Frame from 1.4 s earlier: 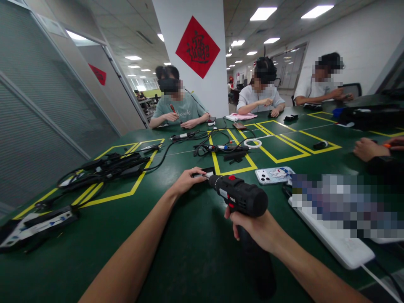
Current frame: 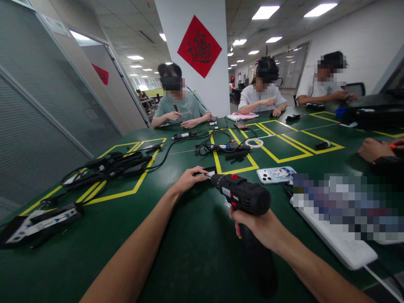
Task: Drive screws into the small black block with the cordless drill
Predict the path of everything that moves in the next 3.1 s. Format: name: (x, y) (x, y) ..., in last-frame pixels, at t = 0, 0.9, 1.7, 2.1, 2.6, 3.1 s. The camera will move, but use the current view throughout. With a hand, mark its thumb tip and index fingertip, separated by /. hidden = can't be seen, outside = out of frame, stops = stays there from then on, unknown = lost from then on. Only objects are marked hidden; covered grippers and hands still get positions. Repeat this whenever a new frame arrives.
black and red cordless drill: (247, 203) (247, 205) (246, 206) (246, 208) (227, 225) (218, 225)
right hand: (234, 216)/(230, 218) (237, 221)/(230, 221) (233, 221)/(230, 222) (235, 222)/(229, 215) (239, 237)/(234, 195) (216, 247)/(230, 199)

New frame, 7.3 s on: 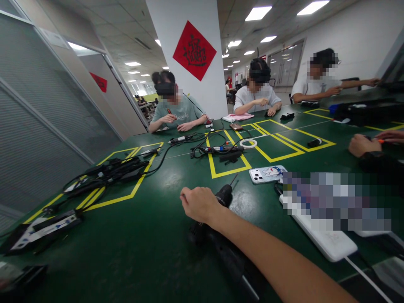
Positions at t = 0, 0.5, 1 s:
right hand: (183, 197)/(186, 197) (189, 196)/(184, 189) (194, 187)/(190, 174)

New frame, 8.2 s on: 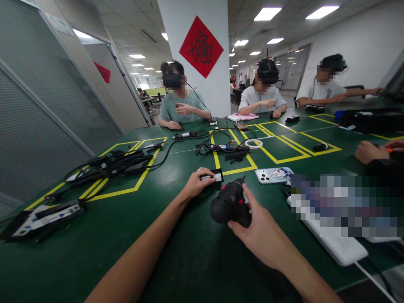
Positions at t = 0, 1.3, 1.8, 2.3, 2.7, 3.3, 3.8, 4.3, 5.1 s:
black and red cordless drill: (232, 210) (259, 212) (259, 213) (258, 213) (255, 214) (244, 212) (252, 205) (248, 207) (245, 204)
right hand: (234, 221)/(245, 185) (246, 222)/(239, 218) (247, 224)/(238, 221) (246, 224)/(238, 221) (243, 227)/(238, 224) (229, 226)/(225, 214) (238, 219)/(234, 218) (233, 220)/(231, 220) (231, 217)/(229, 217)

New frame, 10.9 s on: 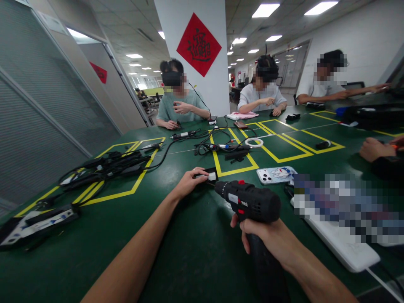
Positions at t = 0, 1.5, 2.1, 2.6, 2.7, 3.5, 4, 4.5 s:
black and red cordless drill: (254, 209) (249, 211) (243, 200) stops
left hand: (207, 177)/(209, 176) (207, 177)/(209, 175) (209, 171)/(210, 169) stops
right hand: (241, 224)/(234, 225) (237, 228)/(234, 225) (229, 212)/(228, 210) stops

